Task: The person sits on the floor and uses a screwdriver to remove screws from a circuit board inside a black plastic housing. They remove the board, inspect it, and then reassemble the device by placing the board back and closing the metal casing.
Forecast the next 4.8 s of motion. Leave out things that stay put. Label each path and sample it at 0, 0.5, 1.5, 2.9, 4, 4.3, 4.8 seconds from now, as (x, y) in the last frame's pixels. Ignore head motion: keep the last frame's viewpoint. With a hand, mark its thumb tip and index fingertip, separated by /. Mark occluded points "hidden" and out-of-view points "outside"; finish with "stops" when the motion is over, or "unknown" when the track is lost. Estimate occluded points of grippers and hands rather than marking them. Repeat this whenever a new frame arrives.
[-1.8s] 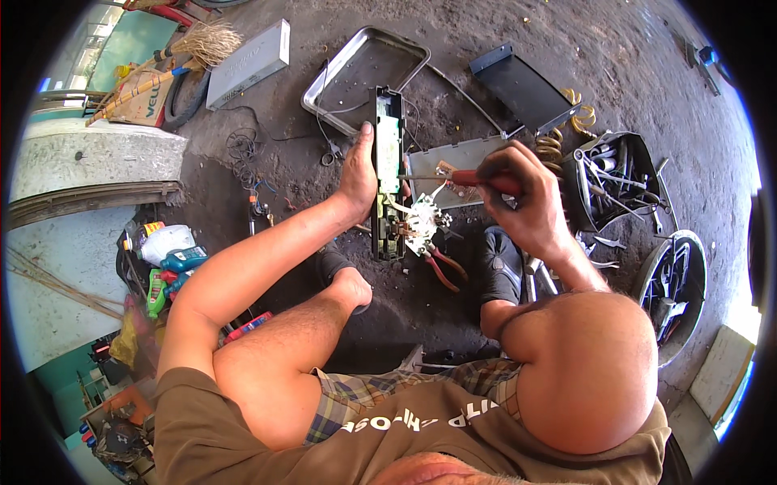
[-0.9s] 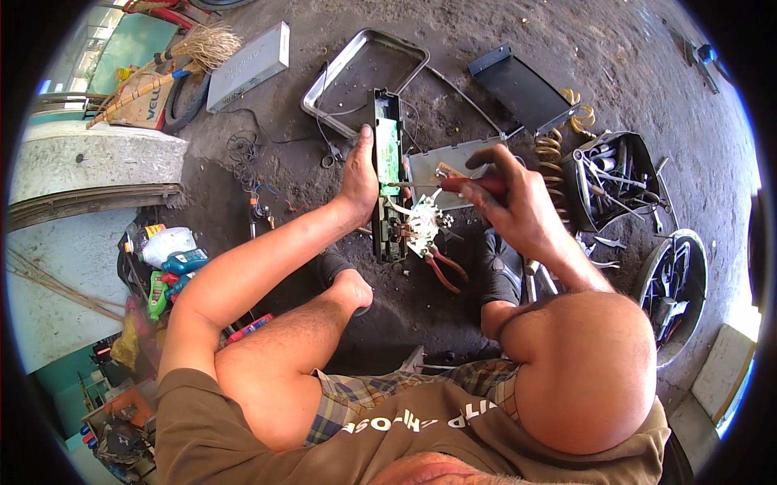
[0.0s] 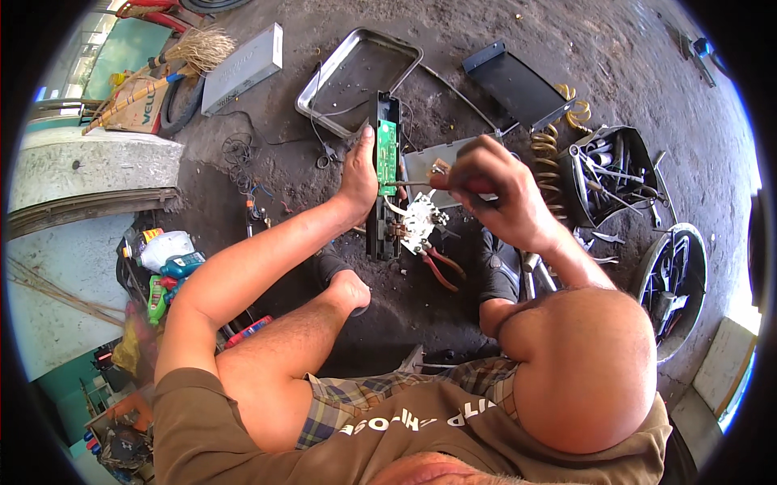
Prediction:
black plastic housing: (382, 178) (390, 171) (393, 170) (390, 172) (379, 191) (366, 210) (355, 216)
red-handled screwdriver: (443, 182) (446, 199) (454, 178) (449, 172) (464, 91) (449, 78) (439, 152)
long green and orange circuit board: (386, 158) (391, 150) (393, 150) (390, 151) (377, 167) (364, 189) (352, 197)
square green circuit board: (419, 223) (419, 224) (422, 220) (423, 220) (418, 223) (409, 235) (402, 236)
left hand: (365, 126)/(397, 150) (367, 120)/(405, 136) (368, 118)/(405, 138) (367, 121)/(401, 140) (356, 140)/(394, 149) (343, 163)/(381, 171) (331, 172)/(368, 178)
right hand: (457, 183)/(464, 166) (460, 190)/(463, 183) (475, 166)/(474, 167) (467, 180)/(466, 164) (471, 78)/(478, 77) (455, 61)/(465, 66) (446, 158)/(444, 157)

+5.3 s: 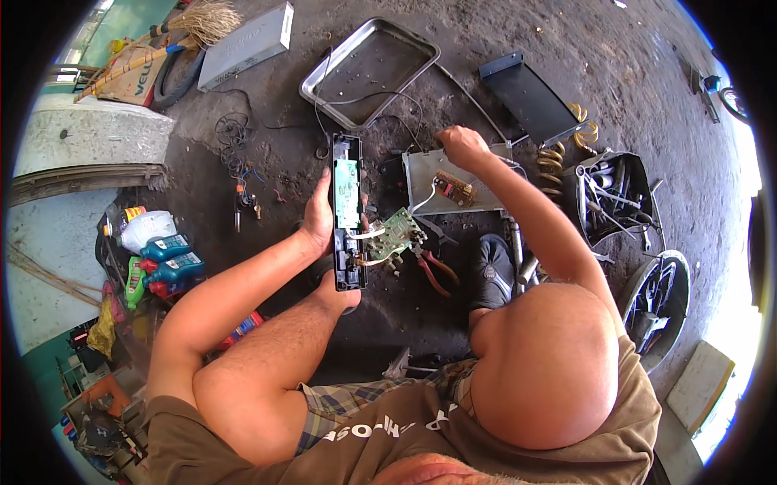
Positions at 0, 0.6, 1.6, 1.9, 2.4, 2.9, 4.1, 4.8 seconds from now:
black plastic housing: (348, 213) (346, 209) (334, 197) (332, 192) (353, 178) (362, 181) (336, 136) (336, 144)
red-handled screwdriver: (442, 136) (433, 141) (414, 103) (388, 85) (384, 182) (401, 180) (351, 97) (358, 62)
long green and orange circuit board: (347, 193) (344, 190) (332, 176) (330, 173) (351, 158) (364, 156) (336, 113) (333, 123)
square green circuit board: (396, 236) (393, 234) (378, 219) (374, 220) (391, 224) (399, 230) (383, 176) (385, 179)
left hand: (326, 167)/(364, 172) (322, 164)/(361, 169) (308, 153)/(346, 159) (308, 147)/(347, 155) (323, 130)/(367, 135) (337, 128)/(374, 139) (311, 91)/(337, 101) (307, 100)/(346, 117)
right hand: (447, 145)/(444, 146) (434, 150)/(434, 148) (413, 107)/(413, 106) (385, 90)/(390, 84) (382, 189)/(378, 170) (377, 191)/(387, 187) (351, 103)/(341, 93) (347, 71)/(347, 51)

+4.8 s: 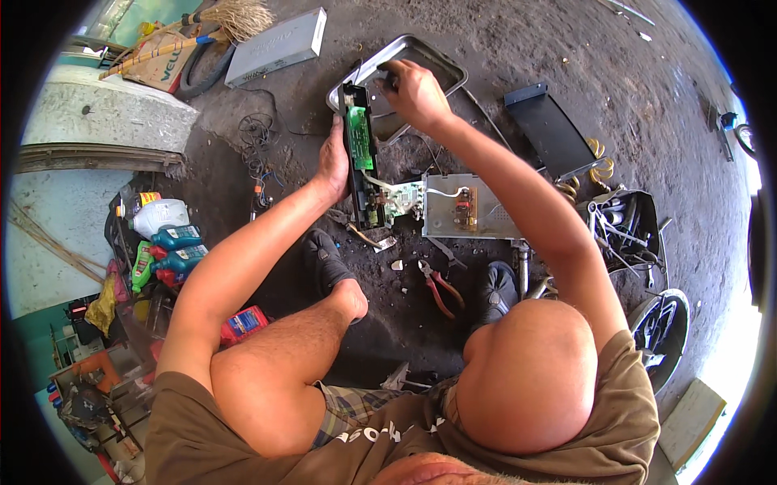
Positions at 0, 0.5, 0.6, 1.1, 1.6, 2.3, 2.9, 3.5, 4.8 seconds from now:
black plastic housing: (361, 159) (364, 180) (367, 184) (368, 198) (372, 183) (377, 182) (376, 182) (368, 151) (370, 163)
red-handled screwdriver: (390, 80) (420, 104) (427, 110) (465, 148) (446, 185) (445, 183) (438, 186) (440, 195) (440, 188)
long green and orange circuit board: (359, 138) (370, 160) (373, 164) (367, 178) (375, 174) (381, 175) (379, 174) (375, 149) (378, 177)
square green circuit board: (404, 199) (404, 230) (403, 236) (406, 245) (404, 216) (410, 212) (406, 209) (400, 200) (396, 230)
left hand: (336, 112)/(373, 134) (344, 131)/(384, 138) (347, 135)/(388, 143) (350, 140)/(388, 164) (383, 142)/(383, 150) (390, 140)/(391, 147) (387, 139)/(385, 150) (388, 144)/(381, 141) (387, 156)/(379, 153)
right hand: (378, 88)/(380, 68) (371, 178)/(379, 118) (372, 180)/(382, 122) (510, 121)/(490, 140) (456, 195)/(476, 189) (453, 198)/(459, 180) (446, 207)/(453, 183) (460, 197)/(441, 192) (454, 196)/(456, 183)

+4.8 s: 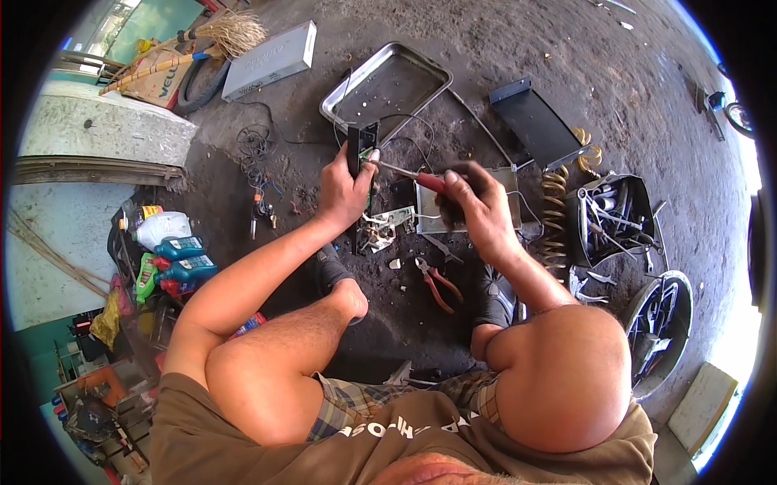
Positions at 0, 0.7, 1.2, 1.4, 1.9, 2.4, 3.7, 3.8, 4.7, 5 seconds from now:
black plastic housing: (361, 164) (361, 162) (362, 162) (374, 168) (384, 169) (372, 171) (362, 212) (356, 214) (352, 216) (360, 213)
red-handled screwdriver: (426, 181) (429, 179) (426, 184) (431, 208) (439, 228) (442, 226) (424, 110) (418, 113) (464, 122) (467, 110)
long green and orange circuit board: (369, 176) (370, 176) (372, 179) hidden hidden hidden (364, 199) (357, 202) (353, 203) (361, 200)
square green circuit board: (388, 226) (388, 227) (390, 229) (388, 230) (390, 232) (392, 232) (396, 239) (391, 239) (388, 241) (395, 243)
left hand: (376, 156)/(369, 154) (378, 155)/(372, 152) (381, 156)/(374, 154) (391, 162)/(383, 156) (393, 178)/(388, 152) (391, 165)/(382, 161) (367, 168)/(360, 175) (361, 170)/(355, 177) (357, 170)/(352, 180) (364, 170)/(364, 182)
right hand: (440, 186)/(442, 175) (445, 183)/(447, 175) (438, 190)/(433, 169) (429, 196)/(413, 168) (415, 199)/(396, 168) (423, 200)/(404, 174) (396, 83)/(388, 80) (392, 84)/(387, 84) (451, 56)/(452, 71) (459, 115)/(464, 111)

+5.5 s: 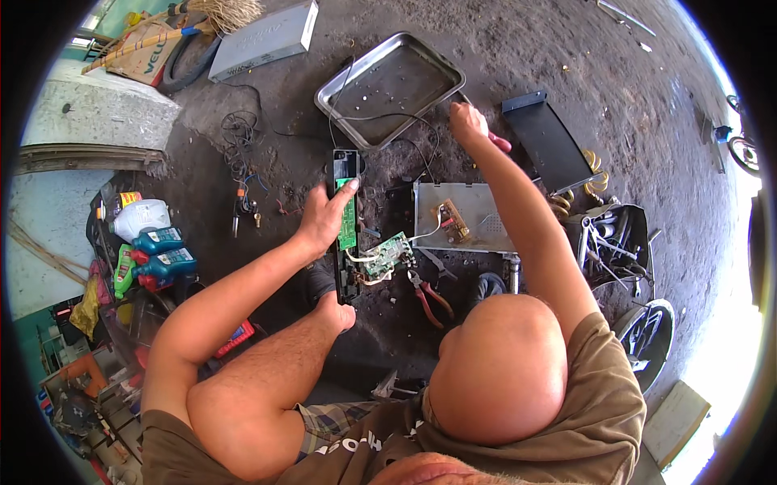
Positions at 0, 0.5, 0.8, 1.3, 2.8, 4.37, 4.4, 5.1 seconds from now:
black plastic housing: (347, 228) (345, 227) (346, 223) (361, 217) (350, 182) (406, 264) (406, 264) (410, 254)
red-handled screwdriver: (492, 138) (490, 131) (439, 98) hidden (497, 303) stops
long green and orange circuit board: (347, 215) (345, 214) (345, 210) (362, 196) (493, 203) (459, 227) (459, 227) (453, 204)
square green circuit board: (387, 256) (387, 256) (385, 252) (393, 258) (406, 221) (435, 293) (435, 293) (451, 284)
small brown circuit board: (452, 221) (452, 219) (453, 220) hidden (464, 237) (464, 237) (464, 237) hidden
left hand: (356, 180)/(355, 193) (353, 181)/(352, 192) (353, 176)/(354, 187) (351, 148)/(380, 172) (307, 112)/(359, 129) (441, 240)/(441, 217) (442, 241)/(441, 216) (439, 224)/(443, 202)
right hand: (454, 116)/(453, 115) (449, 112)/(448, 113) (432, 102)/(440, 99) (376, 217)/(380, 156) (506, 221)/(520, 209) (482, 205)/(488, 199) (482, 205)/(488, 199) (454, 243)/(448, 232)

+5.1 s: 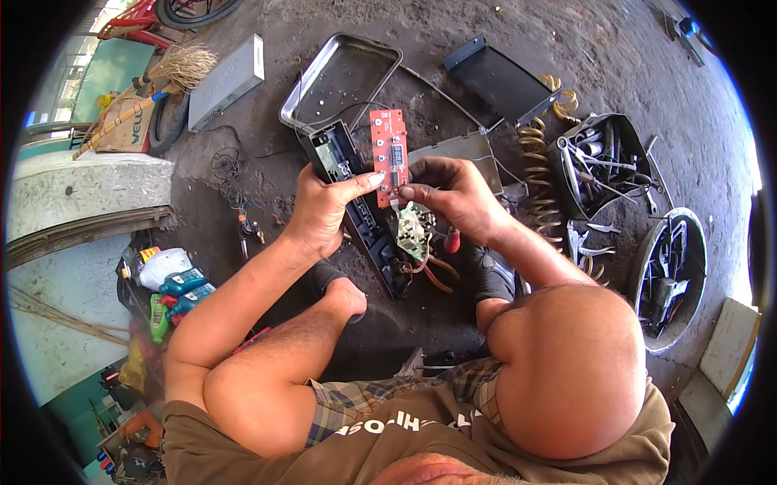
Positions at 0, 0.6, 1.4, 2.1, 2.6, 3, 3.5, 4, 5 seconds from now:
black plastic housing: (362, 213) (361, 212) (359, 211) (352, 207) stops
long green and orange circuit board: (390, 158) (377, 159) (375, 159) (370, 164) (370, 165) (371, 164) (370, 163) (369, 162) (370, 169)
square green circuit board: (414, 233) (418, 225) (420, 222) (423, 223) (422, 221) (424, 220) (425, 222) (426, 218) (423, 212)
left hand: (378, 178)/(378, 159) (375, 182)/(375, 161) (371, 176)/(369, 157) (365, 176)/(361, 158) (364, 173)/(359, 156) (365, 173)/(360, 156) (361, 172)/(355, 154) (360, 172)/(352, 152) (363, 179)/(352, 158)
right hand: (403, 193)/(401, 187) (407, 182)/(397, 174) (409, 183)/(401, 174) (409, 182)/(402, 177) (416, 180)/(403, 175) (416, 180)/(405, 175) (409, 199)/(402, 176) (416, 200)/(404, 173) (411, 193)/(411, 182)

